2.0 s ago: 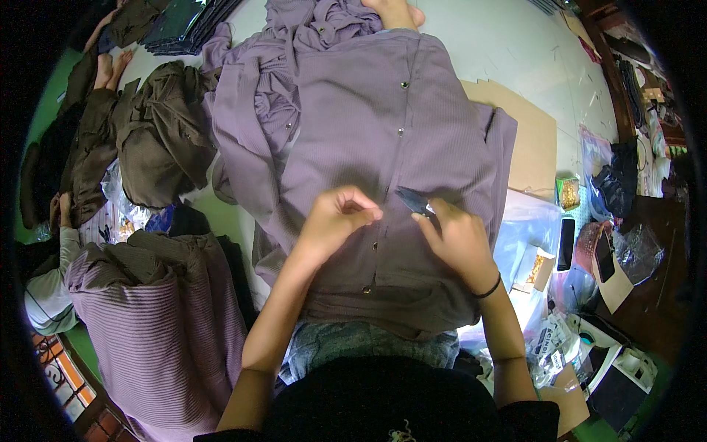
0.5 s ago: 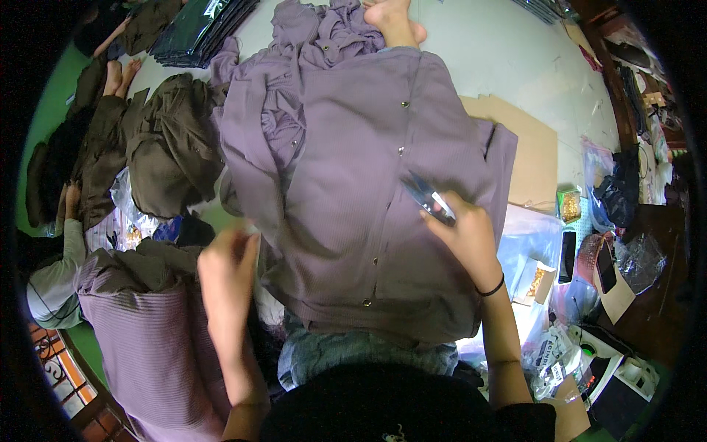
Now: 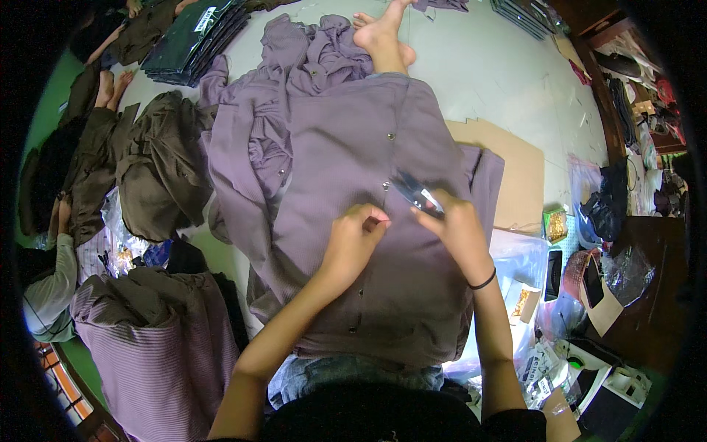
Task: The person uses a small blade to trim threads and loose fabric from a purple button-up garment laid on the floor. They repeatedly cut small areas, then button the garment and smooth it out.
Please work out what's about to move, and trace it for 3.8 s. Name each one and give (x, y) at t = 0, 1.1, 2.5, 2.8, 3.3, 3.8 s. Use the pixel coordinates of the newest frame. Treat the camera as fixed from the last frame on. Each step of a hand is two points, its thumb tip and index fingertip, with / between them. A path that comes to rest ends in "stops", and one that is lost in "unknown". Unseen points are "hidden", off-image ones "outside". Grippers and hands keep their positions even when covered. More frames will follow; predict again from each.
black thread snips: (419, 194) (409, 239) (420, 159) (428, 140) (429, 175) (434, 181)
left hand: (387, 224)/(382, 216) (369, 208)/(369, 208) (395, 159)/(395, 158) (401, 159)/(401, 159) (386, 141)/(387, 139) (316, 155)/(318, 156)
right hand: (416, 212)/(431, 203) (410, 255)/(415, 242) (422, 176)/(437, 177) (426, 155)/(440, 156) (428, 191)/(441, 190) (431, 198)/(441, 189)

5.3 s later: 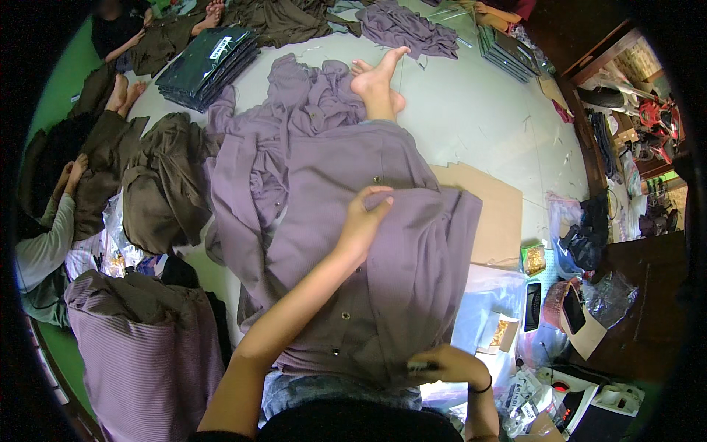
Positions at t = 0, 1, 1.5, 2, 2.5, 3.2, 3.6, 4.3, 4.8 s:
purple button-up garment: (356, 243) (351, 246) (346, 245) (345, 246) (343, 245) (338, 245) (342, 244) (351, 244) (342, 235)
black thread snips: (421, 366) (383, 216) (354, 270) (346, 265) (342, 264) (378, 249) (366, 204) (395, 130) (393, 178)
left hand: (393, 201)/(391, 194) (344, 242)/(346, 237) (336, 254)/(335, 249) (328, 254)/(331, 251) (328, 260)/(329, 257) (253, 291)/(252, 289) (251, 364)/(250, 362) (334, 286)/(325, 278) (348, 263)/(340, 238)
right hand: (414, 376)/(407, 365) (376, 221)/(385, 213) (357, 275)/(362, 295) (350, 269)/(353, 292) (345, 266)/(351, 290) (355, 250)/(369, 240) (365, 210)/(373, 191) (385, 144)/(396, 147) (370, 193)/(382, 193)

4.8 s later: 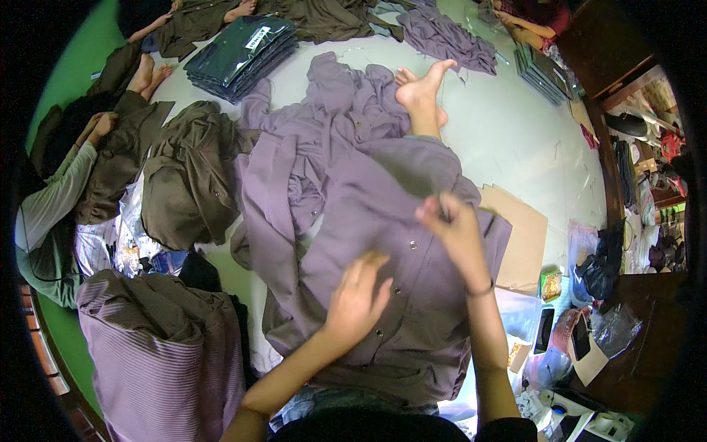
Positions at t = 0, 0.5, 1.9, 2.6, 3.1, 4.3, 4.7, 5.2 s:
purple button-up garment: (384, 254) (403, 258) (402, 258) (403, 254) (402, 266) (393, 274) (393, 272) (394, 278)
black thread snips: (441, 202) (459, 300) (425, 303) (430, 309) (458, 259) (488, 173) (497, 320) (493, 340)
left hand: (389, 284)/(384, 258) (414, 303)/(419, 291) (399, 300)/(418, 280) (402, 298)/(419, 270) (345, 267)/(338, 234) (330, 369)/(326, 366) (408, 411)/(423, 390) (361, 365)/(365, 350)
right hand: (417, 214)/(427, 215) (424, 305)/(424, 303) (430, 311)/(428, 331) (428, 309)/(420, 324) (420, 260)/(432, 268) (474, 178)/(482, 169) (489, 328)/(504, 320) (386, 367)/(389, 352)

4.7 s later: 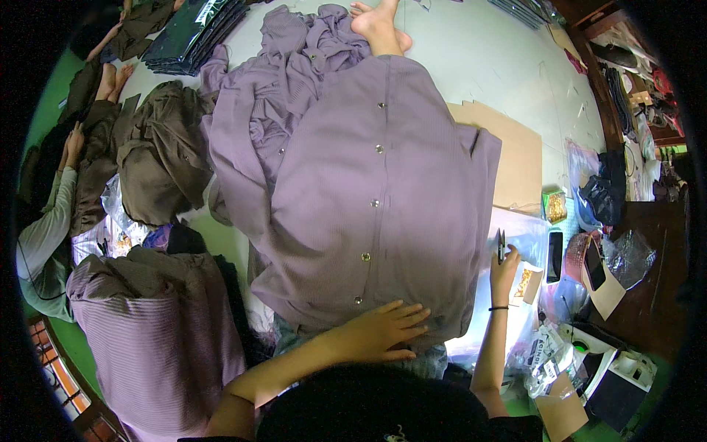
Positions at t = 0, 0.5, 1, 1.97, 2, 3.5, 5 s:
purple button-up garment: (373, 199) (374, 204) stops
left hand: (413, 355)/(427, 329) (353, 306)/(354, 288) (351, 304)/(356, 291) (364, 312)/(370, 295) (364, 311)/(370, 293) (362, 314)/(368, 299) (367, 261)/(369, 253)
right hand: (495, 256)/(509, 246) (381, 305)/(382, 287) (392, 298)/(396, 290) (376, 311)/(381, 296) (376, 311)/(381, 295) (389, 292)/(391, 285) (380, 264)/(380, 257)

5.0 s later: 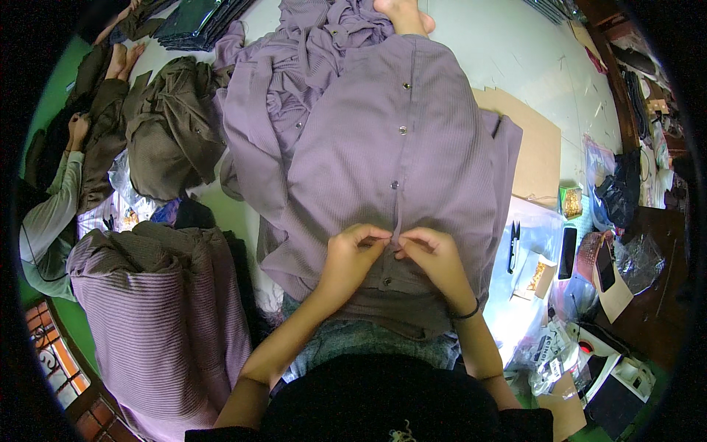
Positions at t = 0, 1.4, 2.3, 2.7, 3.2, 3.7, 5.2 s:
purple button-up garment: (392, 188) (393, 186) (391, 177) (390, 175) (390, 174) (394, 165) (390, 165)
left hand: (384, 242)/(386, 234) (387, 222)/(388, 209) (392, 195)/(393, 187) (391, 191)/(391, 188) (386, 185)/(387, 173) (400, 148)/(397, 139) (395, 146)/(395, 137)
right hand: (398, 245)/(398, 238) (413, 190)/(420, 183) (403, 197)/(404, 196) (399, 192)/(402, 192) (399, 143)/(424, 129) (417, 151)/(422, 145) (412, 141)/(413, 140)

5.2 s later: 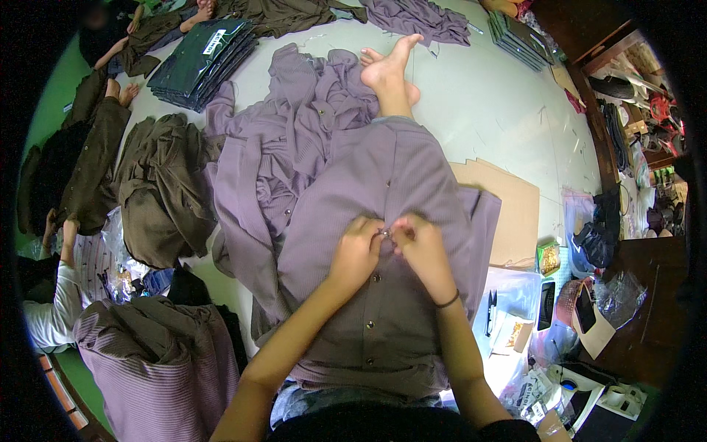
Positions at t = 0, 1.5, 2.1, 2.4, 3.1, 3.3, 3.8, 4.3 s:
left hand: (378, 235)/(378, 226) (394, 185)/(394, 181) (395, 182)/(395, 183) (389, 182)/(387, 178) (390, 193)/(394, 182) (389, 193)/(392, 183) (388, 192)/(392, 184) (384, 185)/(386, 182)
right hand: (394, 230)/(395, 229) (407, 186)/(404, 185) (393, 190)/(406, 184) (393, 192)/(400, 187) stops

